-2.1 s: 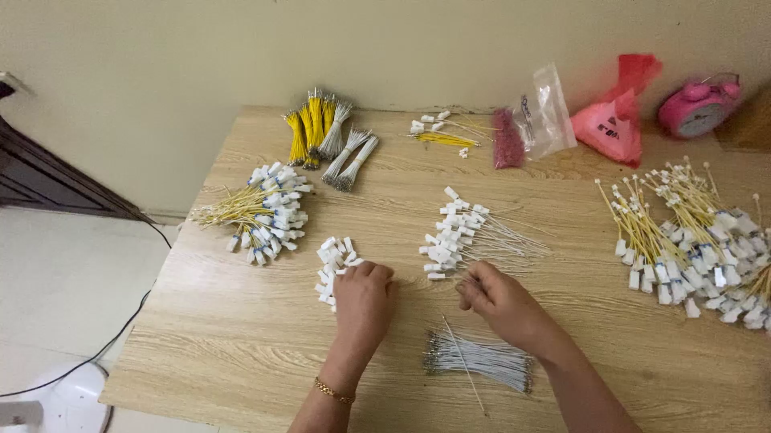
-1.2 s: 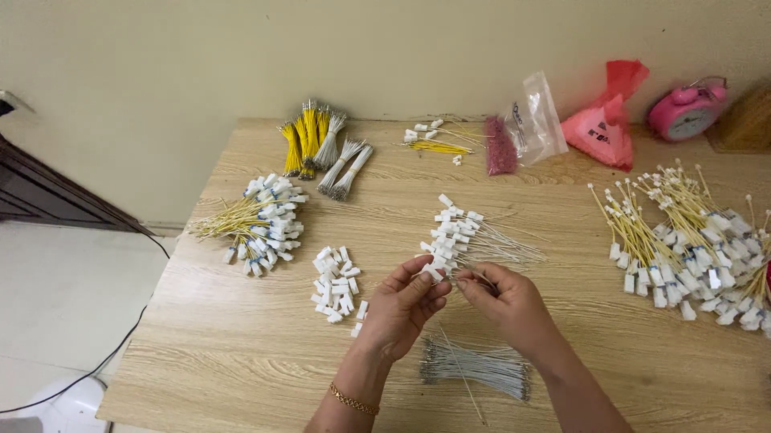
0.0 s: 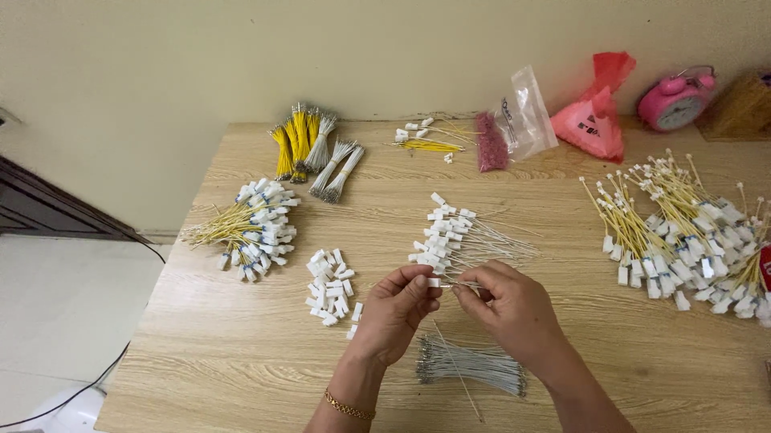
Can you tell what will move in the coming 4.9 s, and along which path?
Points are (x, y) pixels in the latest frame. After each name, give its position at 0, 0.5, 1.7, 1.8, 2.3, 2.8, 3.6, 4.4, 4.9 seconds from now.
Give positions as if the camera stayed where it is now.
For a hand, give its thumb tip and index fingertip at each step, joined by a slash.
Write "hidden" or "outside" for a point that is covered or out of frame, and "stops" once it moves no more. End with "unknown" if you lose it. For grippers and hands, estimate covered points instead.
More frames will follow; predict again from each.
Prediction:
small bunch of grey wires: (467, 284) (468, 283) (466, 261) (462, 264) (466, 279) (466, 279) (462, 279) (453, 252) (460, 264)
left hand: (420, 277)/(429, 272) (424, 279)/(433, 275) (354, 271)/(349, 268) (368, 264)/(364, 260) (421, 275)/(428, 268) (415, 272)/(428, 259) (426, 276)/(435, 266) (373, 284)/(368, 266) (371, 314)/(366, 308)
right hand: (458, 292)/(460, 283) (456, 293)/(459, 283) (462, 265)/(464, 255) (457, 272)/(457, 267) (457, 288)/(453, 279) (456, 286)/(454, 278) (452, 283)/(453, 278) (455, 259)/(451, 250) (457, 271)/(458, 268)

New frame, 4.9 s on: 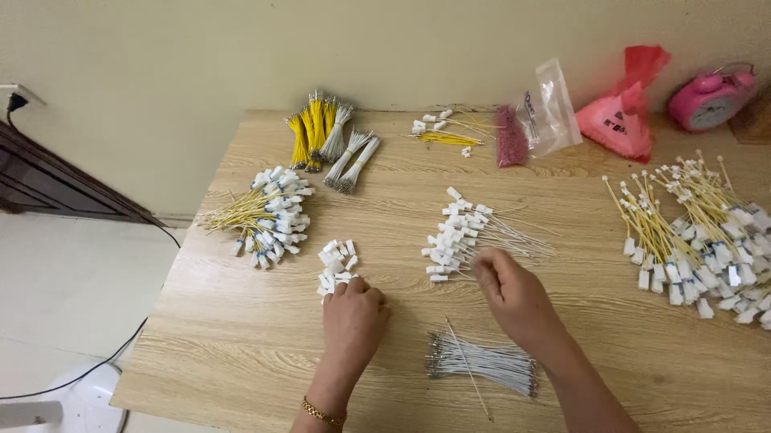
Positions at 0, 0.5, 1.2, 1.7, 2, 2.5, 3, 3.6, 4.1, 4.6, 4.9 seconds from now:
small bunch of grey wires: (478, 263) (484, 277) (485, 280) (486, 280) (482, 286) (477, 288) (470, 288) (473, 253) (478, 287) stops
left hand: (385, 308)/(380, 302) (393, 300)/(384, 296) (436, 279)/(442, 274) (435, 279)/(444, 278) (435, 281)/(446, 281) (434, 277)/(444, 281) (437, 281)/(444, 285) (387, 321)/(375, 307) (419, 288)/(412, 282) (430, 267)/(435, 265) (433, 272)/(439, 265)
right hand: (475, 270)/(476, 267) (468, 285)/(465, 282) (475, 286)/(475, 281) (474, 288)/(476, 281) (470, 292)/(474, 287) (468, 294)/(471, 290) (460, 293)/(463, 293) (475, 261)/(472, 248) (468, 291)/(466, 287) (468, 293)/(470, 285) (472, 291)/(472, 283)

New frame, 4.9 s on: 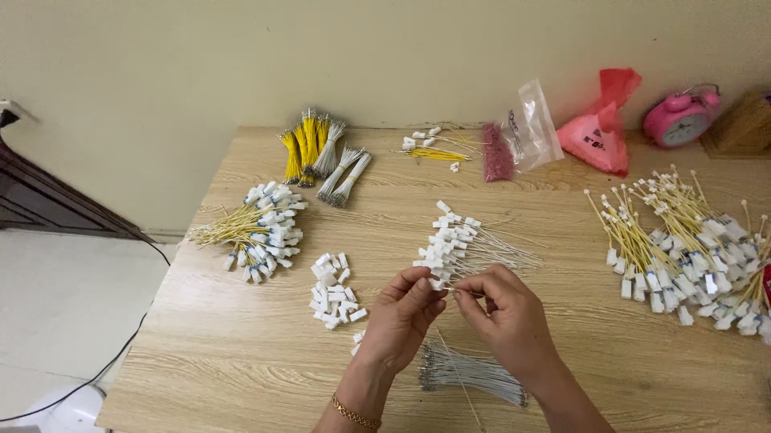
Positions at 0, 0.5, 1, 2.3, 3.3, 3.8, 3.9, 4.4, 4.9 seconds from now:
thin grey wire: (460, 380) (460, 380) (460, 380) hidden (458, 310) (464, 315) stops
left hand: (422, 281)/(427, 273) (427, 288)/(431, 276) (433, 288)/(439, 281) (366, 328)/(361, 324) (422, 312)/(428, 305) stops
right hand: (459, 298)/(459, 291) (457, 297)/(458, 285) (451, 300)/(459, 296) (447, 327)/(458, 334) (456, 314)/(456, 306) (453, 318)/(456, 313) (456, 316)/(461, 312) (454, 321)/(456, 314) (451, 319)/(451, 313)

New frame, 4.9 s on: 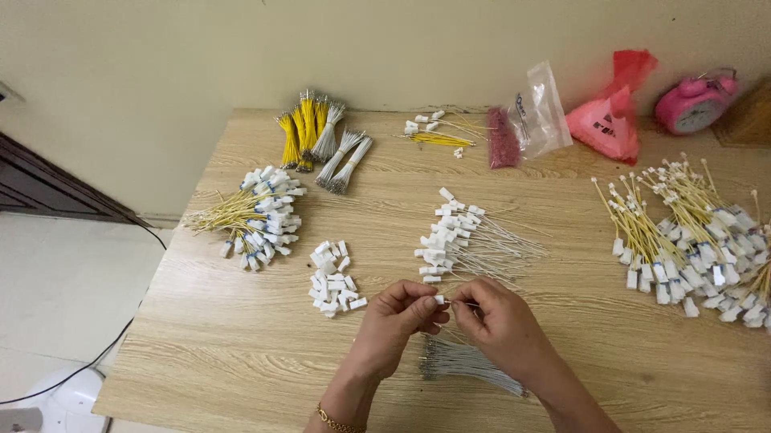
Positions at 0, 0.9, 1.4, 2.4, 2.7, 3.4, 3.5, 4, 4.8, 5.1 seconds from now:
white plastic connector: hidden hidden hidden (429, 300) (434, 299) (449, 309) (448, 310) (446, 306) hidden hidden
thin grey wire: hidden hidden hidden (461, 317) (470, 325) (482, 325) (483, 325) (481, 324) hidden hidden
left hand: (429, 299)/(433, 294) (366, 338)/(354, 321) (365, 338)/(362, 329) (427, 309)/(438, 287) (429, 302)/(432, 288) (446, 314)/(439, 295) (446, 314)/(441, 295) (449, 311)/(443, 297) (405, 319)/(400, 291) (363, 319)/(359, 302)
right hand: (456, 307)/(456, 301) (451, 332)/(461, 332) (469, 309)/(476, 311) (453, 324)/(454, 319) (465, 331)/(471, 325) (474, 328)/(480, 322) (475, 329)/(477, 319) (472, 327)/(475, 319) (472, 299)/(475, 295) (445, 333)/(454, 329)

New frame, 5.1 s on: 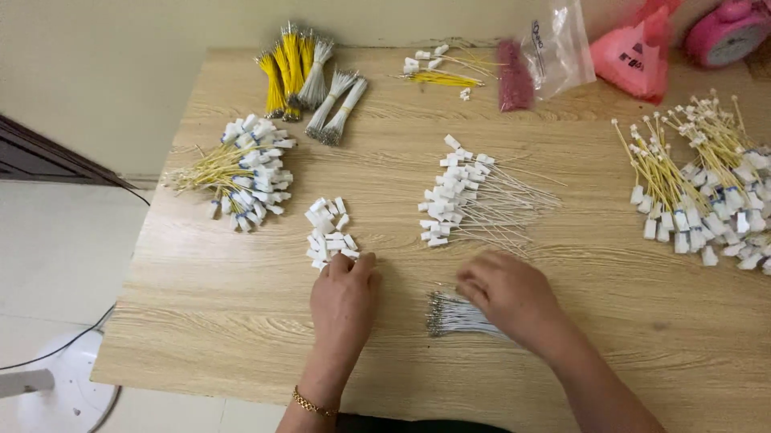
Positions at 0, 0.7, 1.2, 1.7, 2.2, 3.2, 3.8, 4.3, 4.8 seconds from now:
white plastic connector: hidden hidden hidden (424, 256) (439, 255) (448, 262) hidden hidden hidden
thin grey wire: hidden hidden (488, 256) (467, 259) (475, 262) (473, 267) hidden hidden hidden
left hand: (374, 274)/(370, 258) (375, 264)/(372, 255) (374, 263)/(366, 248) (410, 259)/(420, 253) (417, 247)/(438, 251) (431, 250)/(444, 257) (366, 248)/(371, 237) (404, 250)/(408, 237) (439, 256)/(449, 253)
right hand: (457, 290)/(466, 286) (461, 281)/(472, 286) (480, 263)/(481, 249) (465, 266)/(463, 256) (469, 267)/(471, 259) (464, 269)/(468, 263) (460, 279)/(464, 273) (468, 286)/(471, 282) (475, 266)/(475, 262)

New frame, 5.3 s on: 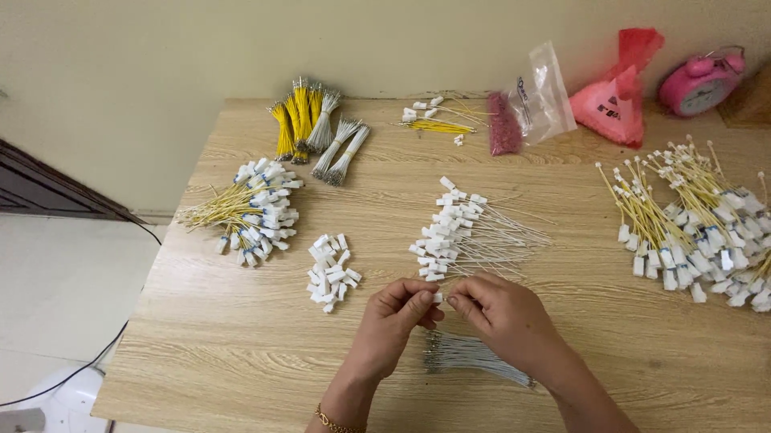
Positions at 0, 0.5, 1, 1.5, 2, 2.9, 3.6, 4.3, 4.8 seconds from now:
white plastic connector: hidden hidden hidden hidden hidden hidden hidden (441, 287) (422, 279)
left hand: (426, 295)/(435, 290) (421, 289)/(428, 289) (418, 287)/(427, 287) (417, 286)/(426, 285) (420, 286)/(428, 286) (342, 276)/(342, 260) (384, 276)/(394, 266) (434, 292)/(448, 279) (411, 281)/(420, 269)

